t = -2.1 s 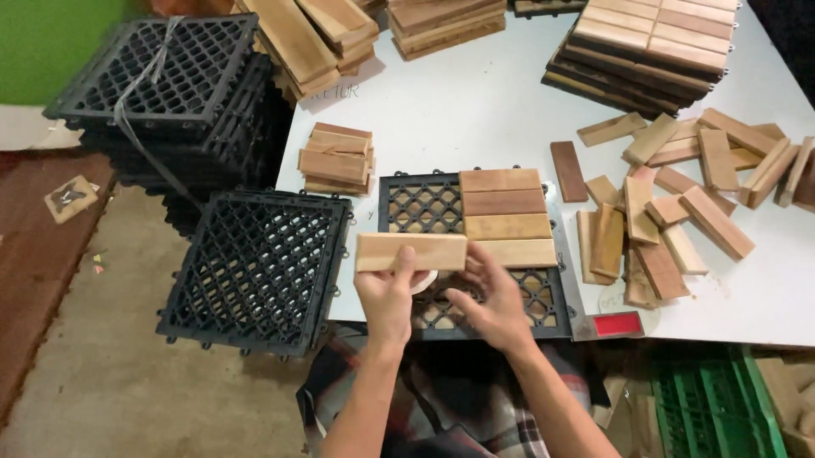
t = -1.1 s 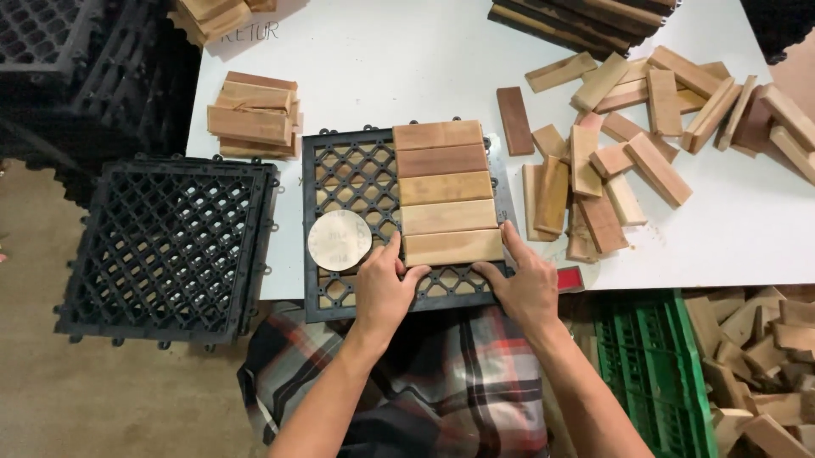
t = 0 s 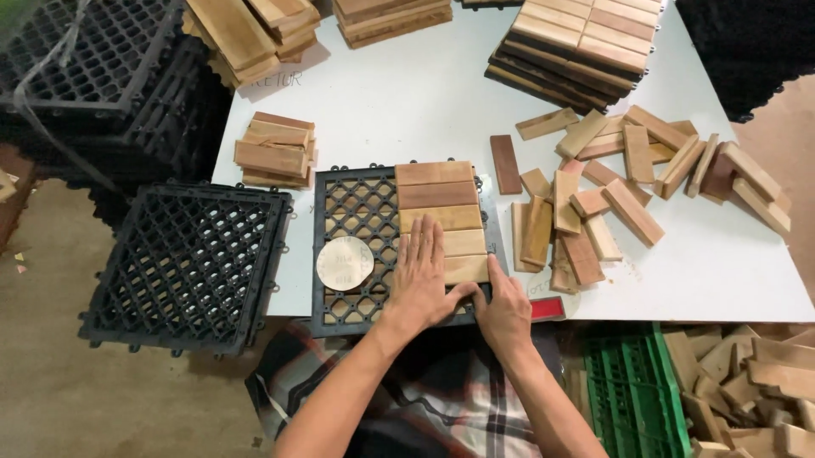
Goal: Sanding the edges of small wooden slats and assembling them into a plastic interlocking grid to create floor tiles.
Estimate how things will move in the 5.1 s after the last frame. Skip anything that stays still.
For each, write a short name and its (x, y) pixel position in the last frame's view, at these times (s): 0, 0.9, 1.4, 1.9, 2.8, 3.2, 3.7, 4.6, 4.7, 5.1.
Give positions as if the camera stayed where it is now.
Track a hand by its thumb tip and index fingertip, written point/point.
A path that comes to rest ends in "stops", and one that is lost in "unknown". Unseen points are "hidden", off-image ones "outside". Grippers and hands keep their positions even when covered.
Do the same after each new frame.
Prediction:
pale wooden slat: (633, 211) (633, 211) (633, 211) (632, 208) (448, 269) (448, 305) (451, 303) stops
left hand: (482, 287)/(438, 227) (488, 210)/(467, 173) (541, 260)/(535, 214) (575, 250)/(573, 199) (417, 295)/(406, 254) (417, 325)/(403, 282) (425, 321)/(403, 295) (463, 317)/(439, 259) (464, 313)/(435, 251) (452, 224)/(424, 183)
right hand: (470, 289)/(492, 256) (469, 282)/(492, 255) (591, 232)/(609, 210) (634, 227)/(640, 212) (496, 260)/(500, 238) (490, 324)/(496, 284) (487, 317)/(497, 289) (472, 318)/(496, 272) (464, 314)/(486, 263) (447, 216)/(461, 189)

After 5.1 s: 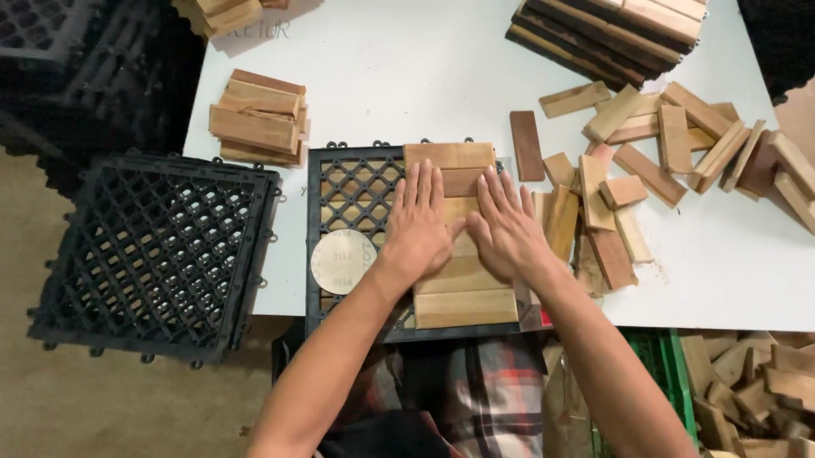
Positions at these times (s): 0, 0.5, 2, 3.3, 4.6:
pale wooden slat: (466, 308) (466, 308) (306, 202) (346, 232) (353, 240)
round sandpaper disc, cream and dark brown: (344, 262) (344, 262) (344, 262) (404, 248) (439, 263)
left hand: (469, 223)/(437, 172) (482, 328)/(455, 248) (330, 210)/(321, 198) (393, 243)/(379, 224) (385, 244)/(374, 233)
right hand: (466, 215)/(481, 181) (508, 278)/(518, 251) (373, 265)/(382, 228) (380, 184)/(389, 214) (423, 181)/(436, 222)

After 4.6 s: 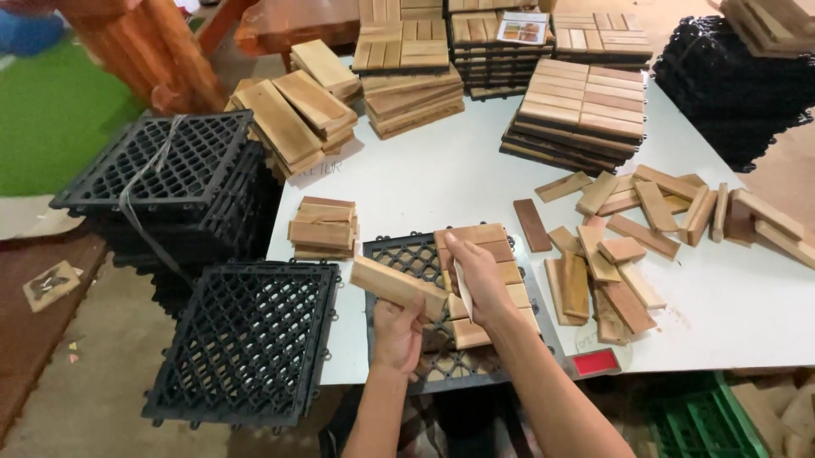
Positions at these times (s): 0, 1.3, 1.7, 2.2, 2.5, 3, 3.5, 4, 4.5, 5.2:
pale wooden slat: (400, 288) (418, 289) (418, 289) (421, 285) (446, 307) (425, 294) (417, 292) (428, 302) (442, 277) (446, 288)
round sandpaper disc, cream and dark brown: (463, 289) (464, 298) (469, 317) (464, 322) (472, 289) (469, 336) (443, 329) (471, 329) (490, 323) (496, 344)
left hand: (424, 284)/(415, 279) (445, 306)/(439, 299) (453, 306)/(448, 301) (408, 277)/(427, 274) (447, 293)/(459, 321) (424, 279)/(431, 294) (425, 286)/(421, 298) (439, 301)/(442, 303) (426, 315)/(412, 297) (401, 311)/(390, 278)
right hand: (445, 234)/(457, 259) (465, 254)/(465, 275) (460, 268)/(468, 288) (456, 256)/(453, 282) (483, 234)/(480, 258) (465, 268)/(467, 288) (439, 267)/(458, 283) (431, 270)/(435, 260) (470, 263)/(471, 254) (488, 285)/(485, 289)

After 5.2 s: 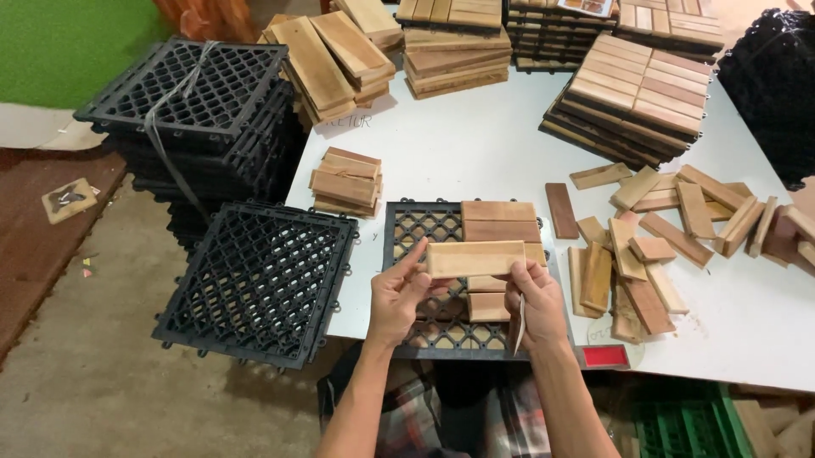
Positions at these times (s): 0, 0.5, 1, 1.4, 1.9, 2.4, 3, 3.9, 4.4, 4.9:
pale wooden slat: (476, 260) (450, 266) (469, 251) (444, 260) (462, 271) (442, 282) (439, 271) (405, 252) (399, 236) (419, 256)
round sandpaper disc, cream and dark brown: (518, 323) (486, 355) (464, 272) (451, 275) (463, 249) (498, 250) (489, 264) (445, 262) (476, 268) (494, 270)
left hand: (429, 275)/(422, 240) (436, 248)/(444, 230) (469, 289)/(487, 287) (448, 278)/(464, 265) (457, 288)/(468, 268) (434, 254)/(448, 247) (440, 250)/(445, 244) (405, 239)/(414, 246) (381, 212)/(403, 223) (399, 228)/(417, 246)
right hand: (518, 264)/(514, 267) (476, 288)/(463, 304) (452, 209)/(469, 210) (426, 218)/(449, 216) (458, 199)/(476, 201) (467, 255)/(507, 217) (487, 283)/(484, 233) (428, 266)/(448, 223) (486, 275)/(475, 242) (489, 274)/(503, 234)

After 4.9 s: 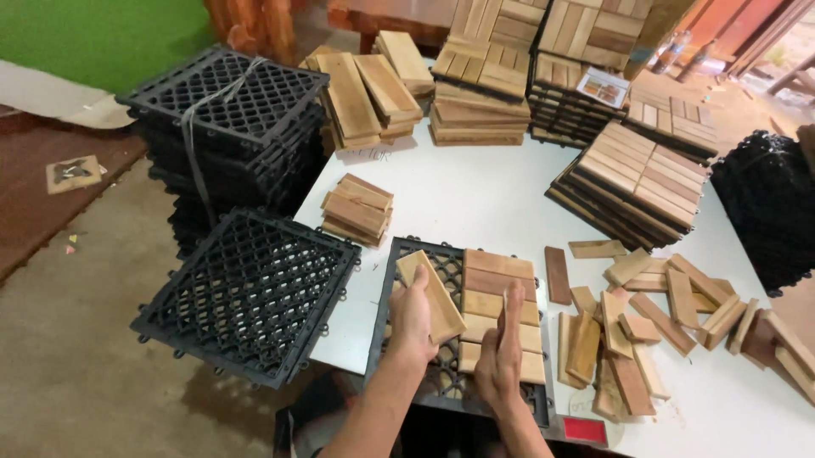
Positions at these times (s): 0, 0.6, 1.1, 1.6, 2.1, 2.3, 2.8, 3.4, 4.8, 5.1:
pale wooden slat: (430, 296) (437, 288) (437, 299) (448, 294) (448, 292) (449, 295) (443, 287) (436, 284) (428, 297) (430, 302)
round sandpaper disc, cream and dark brown: (502, 324) (463, 347) (491, 359) (488, 358) (484, 350) (502, 354) (497, 354) (464, 349) (458, 360) (480, 372)
left hand: (417, 266)/(429, 287) (432, 267)/(446, 280) (427, 268)/(440, 288) (442, 258)/(452, 279) (450, 258)/(462, 279) (450, 262)/(460, 282) (441, 253)/(452, 270) (426, 250)/(443, 272) (425, 265)/(441, 279) (425, 271)/(437, 286)
right hand: (495, 327)/(516, 291) (445, 369)/(469, 329) (495, 364)/(498, 333) (497, 359)/(490, 331) (480, 380)/(486, 334) (506, 364)/(505, 334) (496, 360)/(503, 336) (453, 355)/(466, 333) (446, 376)/(458, 350) (473, 373)/(487, 350)

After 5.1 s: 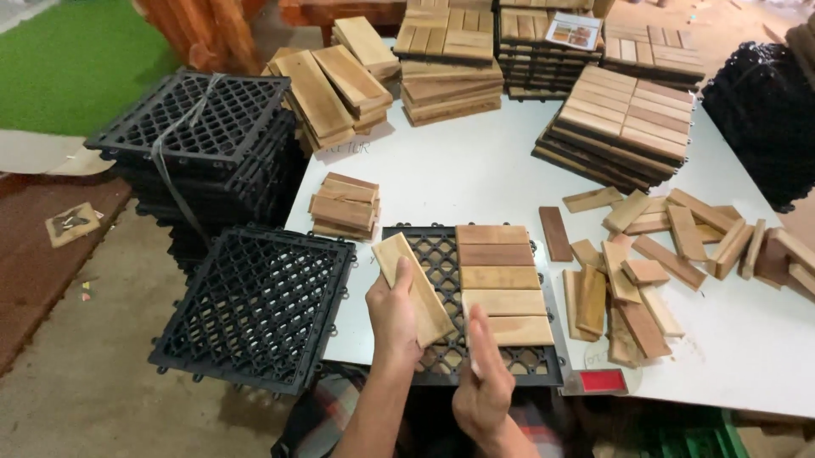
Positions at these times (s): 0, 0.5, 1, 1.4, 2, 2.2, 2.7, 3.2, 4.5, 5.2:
pale wooden slat: (414, 289) (425, 282) (451, 316) (434, 329) (444, 337) (439, 338) (437, 324) (430, 317) (449, 319) (436, 322)
round sandpaper disc, cream and dark brown: (474, 347) (478, 308) (494, 280) (492, 277) (482, 276) (493, 282) (480, 275) (480, 269) (483, 296) (481, 291)
left hand: (403, 260)/(419, 271) (427, 278)/(422, 272) (446, 324)/(423, 324) (438, 301)/(447, 298) (452, 306)/(458, 320) (447, 311)/(453, 311) (444, 294)/(455, 291) (437, 298)/(440, 300) (453, 290)/(457, 302) (442, 293)/(449, 295)
right hand: (469, 349)/(475, 325) (474, 325)/(478, 296) (498, 286)/(487, 293) (498, 287)/(488, 267) (481, 264)/(460, 252) (500, 273)/(479, 242) (494, 259)/(457, 238) (488, 259)/(457, 249) (470, 302)/(484, 248) (479, 304)/(480, 251)

